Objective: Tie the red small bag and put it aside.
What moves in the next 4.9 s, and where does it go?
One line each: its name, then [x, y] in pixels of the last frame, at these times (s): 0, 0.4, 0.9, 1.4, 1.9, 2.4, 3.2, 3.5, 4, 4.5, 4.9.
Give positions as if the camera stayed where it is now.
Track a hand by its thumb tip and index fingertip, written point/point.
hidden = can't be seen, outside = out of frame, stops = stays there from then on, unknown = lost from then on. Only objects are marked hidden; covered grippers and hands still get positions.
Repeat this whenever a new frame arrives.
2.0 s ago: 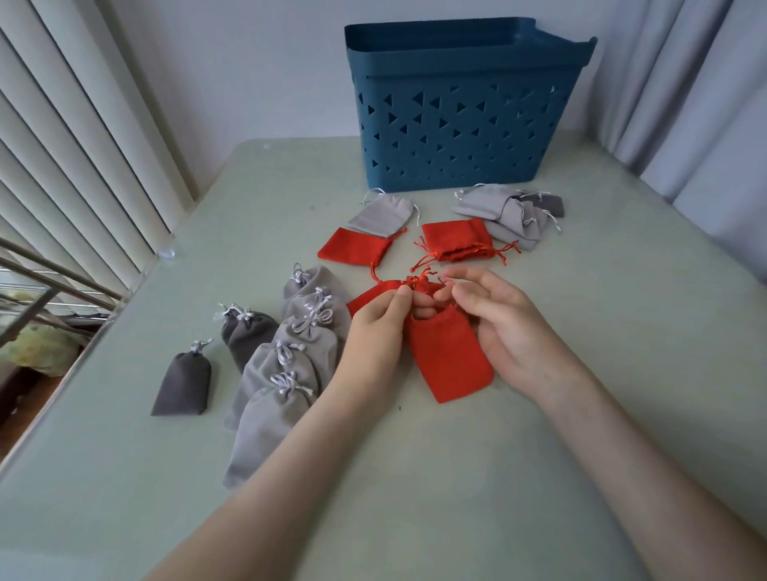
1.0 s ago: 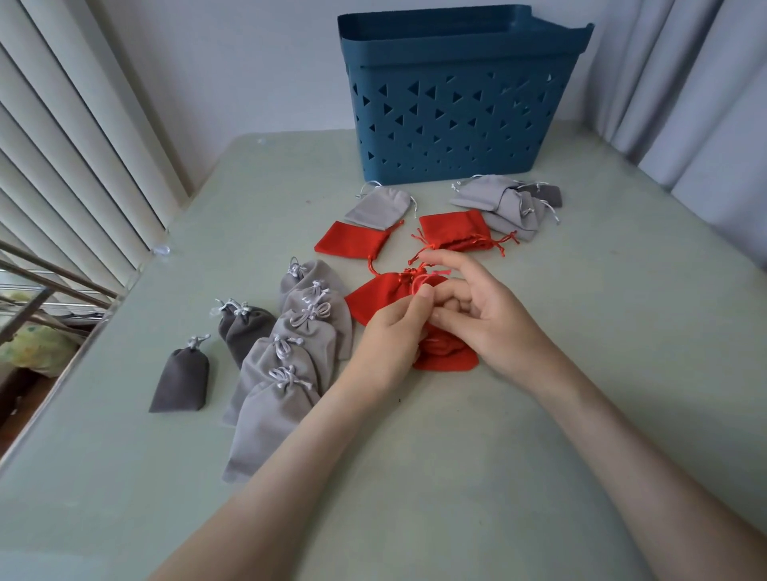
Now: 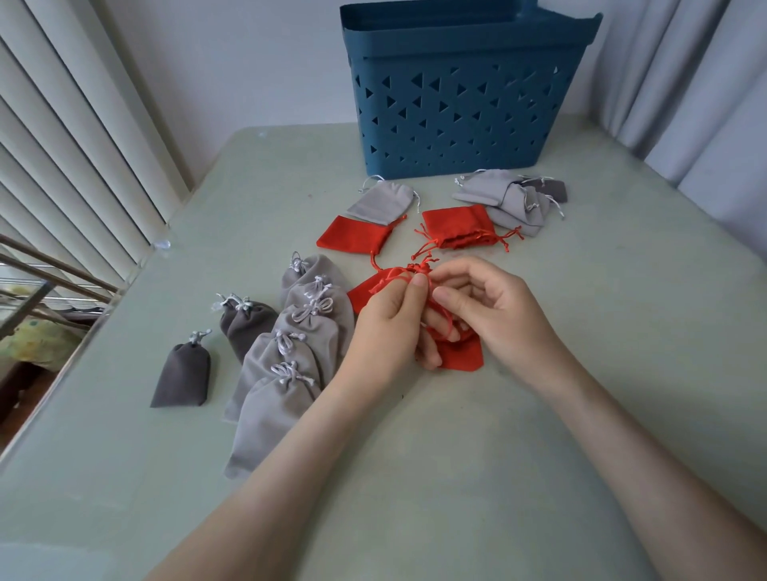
red drawstring pouch: [455, 346] [452, 342] [452, 345] [497, 347] [500, 349] [447, 347] [423, 323] [431, 346] [437, 354] [419, 355] [461, 360]
left hand: [421, 273]/[436, 308] [424, 276]/[435, 313] [409, 269]/[427, 302] [438, 296]/[440, 296] [427, 290]/[427, 292] [427, 278]/[424, 284] [406, 252]/[428, 292] [426, 294]/[431, 259] [421, 280]/[419, 291] [434, 281]/[427, 308] [450, 303]/[451, 323]
right hand: [432, 291]/[426, 279] [439, 281]/[442, 273] [432, 301]/[440, 255] [460, 285]/[449, 263] [458, 281]/[434, 258] [448, 277]/[431, 281] [431, 295]/[425, 288] [430, 305]/[421, 301] [431, 308]/[437, 317] [424, 301]/[425, 289] [436, 288]/[446, 289]

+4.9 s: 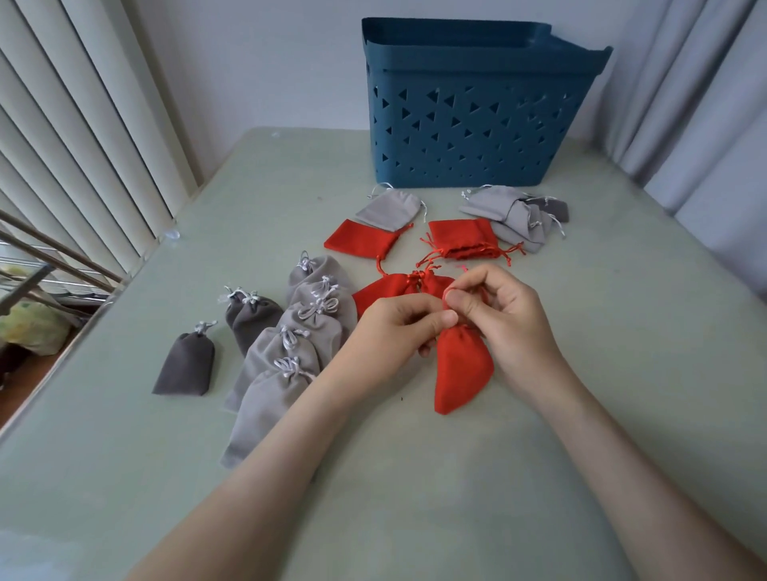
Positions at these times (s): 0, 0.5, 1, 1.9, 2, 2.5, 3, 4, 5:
red drawstring pouch: [461, 367] [414, 348] [405, 356] [414, 363] [419, 365] [417, 365] [421, 367] [422, 363] [415, 341]
left hand: [454, 311]/[454, 330] [442, 288]/[452, 301] [426, 298]/[442, 312] [422, 298]/[433, 315] [423, 301]/[434, 315] [424, 294]/[424, 318] [426, 297]/[437, 317] [431, 301]/[435, 310] [425, 282]/[433, 288]
right hand: [441, 296]/[451, 297] [428, 316]/[415, 312] [435, 317]/[425, 321] [433, 310]/[428, 290] [434, 309]/[430, 283] [433, 306]/[430, 300] [437, 304]/[433, 309] [439, 303]/[439, 314] [430, 295]/[437, 307]

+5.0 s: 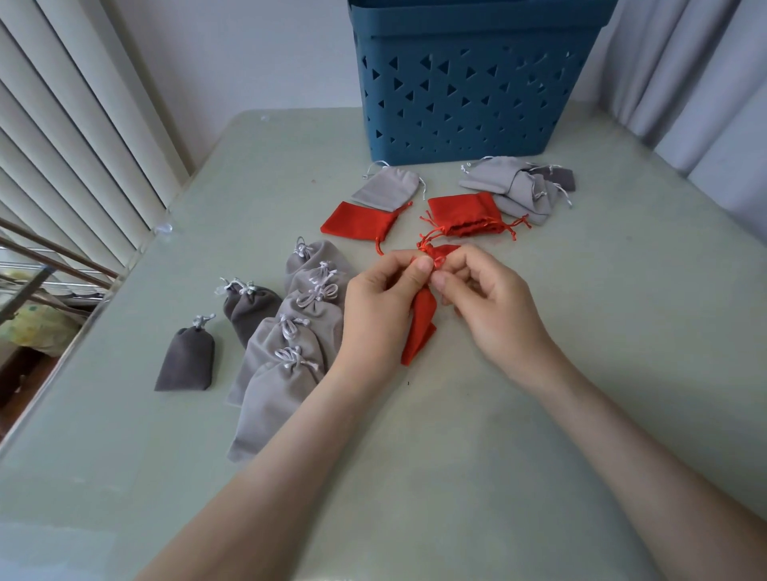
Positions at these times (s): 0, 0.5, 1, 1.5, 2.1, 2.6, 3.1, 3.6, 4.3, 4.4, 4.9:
red drawstring pouch: [419, 323] [432, 339] [429, 342] [428, 348] [421, 341] [428, 328] [441, 325] [446, 335] [441, 354] stops
red drawstring pouch: [463, 211] [463, 211] [463, 211] [463, 211] [463, 211] [463, 211] [463, 211] [463, 211] [463, 211] [461, 205] [479, 229]
left hand: [427, 261]/[436, 267] [444, 266]/[457, 268] [438, 281]/[445, 286] [441, 295]/[440, 285] [429, 274]/[423, 275] [431, 273]/[429, 276] [400, 264]/[399, 277] [413, 293]/[390, 286] [423, 238]/[400, 233] [426, 234]/[405, 231] [452, 199]/[441, 228]
right hand: [433, 274]/[440, 287] [457, 276]/[446, 284] [449, 286]/[450, 300] [437, 293]/[445, 305] [444, 273]/[441, 285] [444, 284]/[443, 285] [459, 276]/[459, 282] [452, 288]/[453, 246] [480, 221]/[485, 202] [480, 214]/[478, 207] [489, 184]/[478, 193]

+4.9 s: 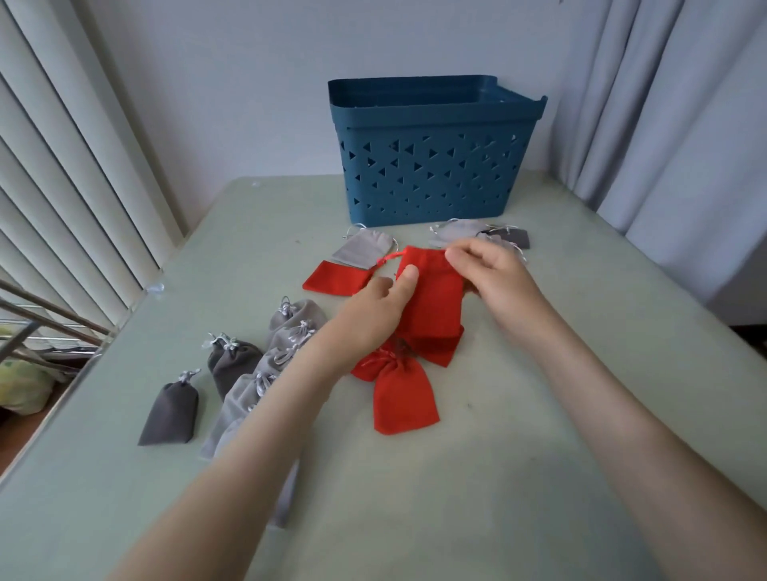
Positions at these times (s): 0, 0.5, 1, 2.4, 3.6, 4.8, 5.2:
red drawstring pouch: [430, 292] [388, 369] [395, 381] [432, 426] [421, 402] [395, 389] [413, 372]
left hand: [412, 264]/[407, 286] [356, 314]/[382, 318] [371, 320]/[398, 331] [407, 337]/[430, 370] [388, 327]/[398, 336] [382, 325]/[394, 317] [369, 327]/[364, 350]
right hand: [444, 251]/[434, 259] [417, 332]/[399, 329] [423, 320]/[411, 325] [410, 311]/[394, 329] [399, 341]/[393, 326] [427, 300]/[420, 310] [457, 285]/[454, 268]

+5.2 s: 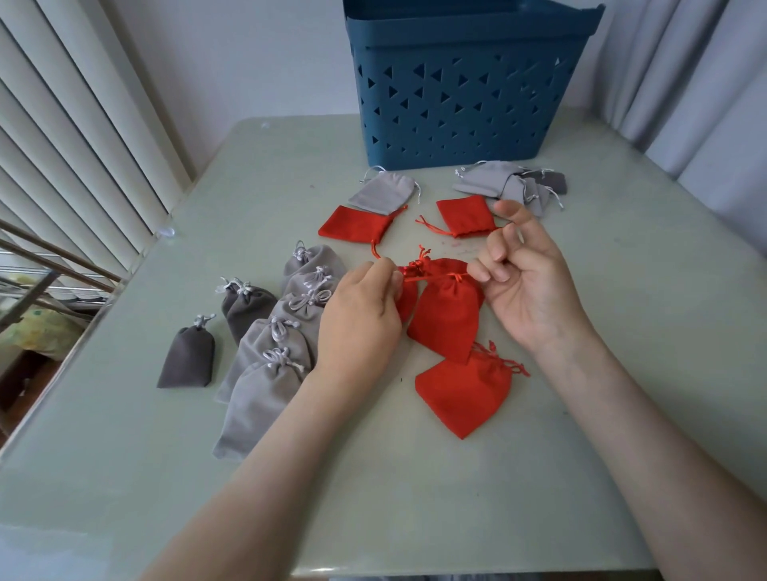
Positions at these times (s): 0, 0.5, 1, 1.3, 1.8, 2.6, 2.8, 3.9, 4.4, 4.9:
red drawstring pouch: [446, 316] [404, 323] [407, 328] [406, 330] [410, 345] [417, 327] [413, 325] [412, 343] [418, 351] [418, 348]
left hand: [392, 271]/[387, 296] [403, 254]/[422, 277] [410, 267]/[420, 275] [415, 268]/[417, 274] [409, 271]/[408, 280] [415, 261]/[433, 276] [415, 262]/[433, 265] [402, 274]/[413, 276] [418, 287]/[426, 283] [411, 279]/[423, 291]
right hand: [491, 227]/[490, 206] [421, 285]/[415, 277] [414, 285]/[420, 280] [411, 285]/[405, 269] [410, 284]/[410, 271] [409, 281]/[401, 264] [412, 288]/[403, 270] [415, 292]/[411, 283] [420, 289]/[418, 280] [422, 287]/[426, 286]

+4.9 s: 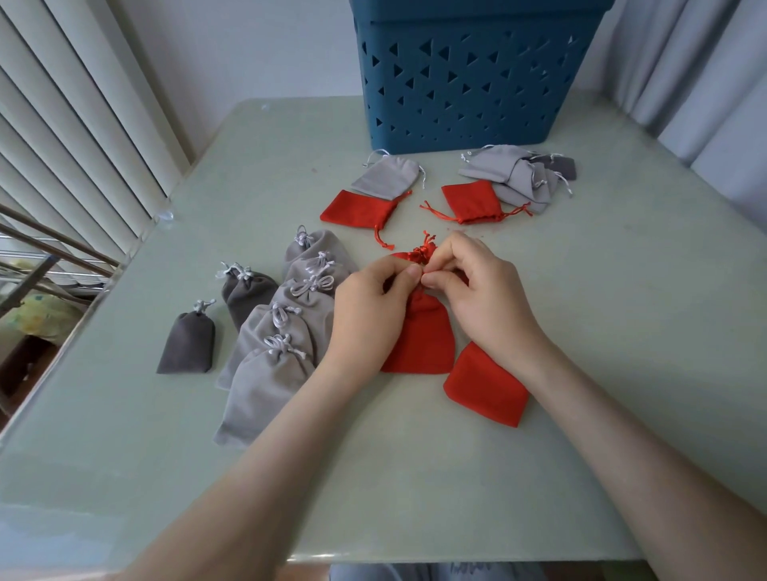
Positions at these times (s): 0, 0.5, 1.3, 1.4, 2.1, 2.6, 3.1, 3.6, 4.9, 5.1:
red drawstring pouch: [422, 335] [424, 333] [440, 325] [433, 327] [446, 331] [445, 313] [455, 320] [443, 322] [427, 310] [427, 310]
left hand: [415, 265]/[427, 278] [417, 264]/[426, 265] [430, 260]/[440, 267] [426, 263]/[433, 268] [419, 282]/[422, 281] [409, 262]/[406, 261] [421, 262]/[420, 258] [418, 263]/[417, 262] [401, 259]/[404, 273] [399, 264]/[397, 271]
right hand: [427, 274]/[430, 273] [416, 279]/[420, 287] [427, 255]/[425, 276] [422, 266]/[427, 280] [433, 271]/[427, 277] [443, 244]/[414, 251] [423, 268]/[412, 260] [429, 267]/[412, 259] [436, 255]/[435, 262] [441, 262]/[437, 266]

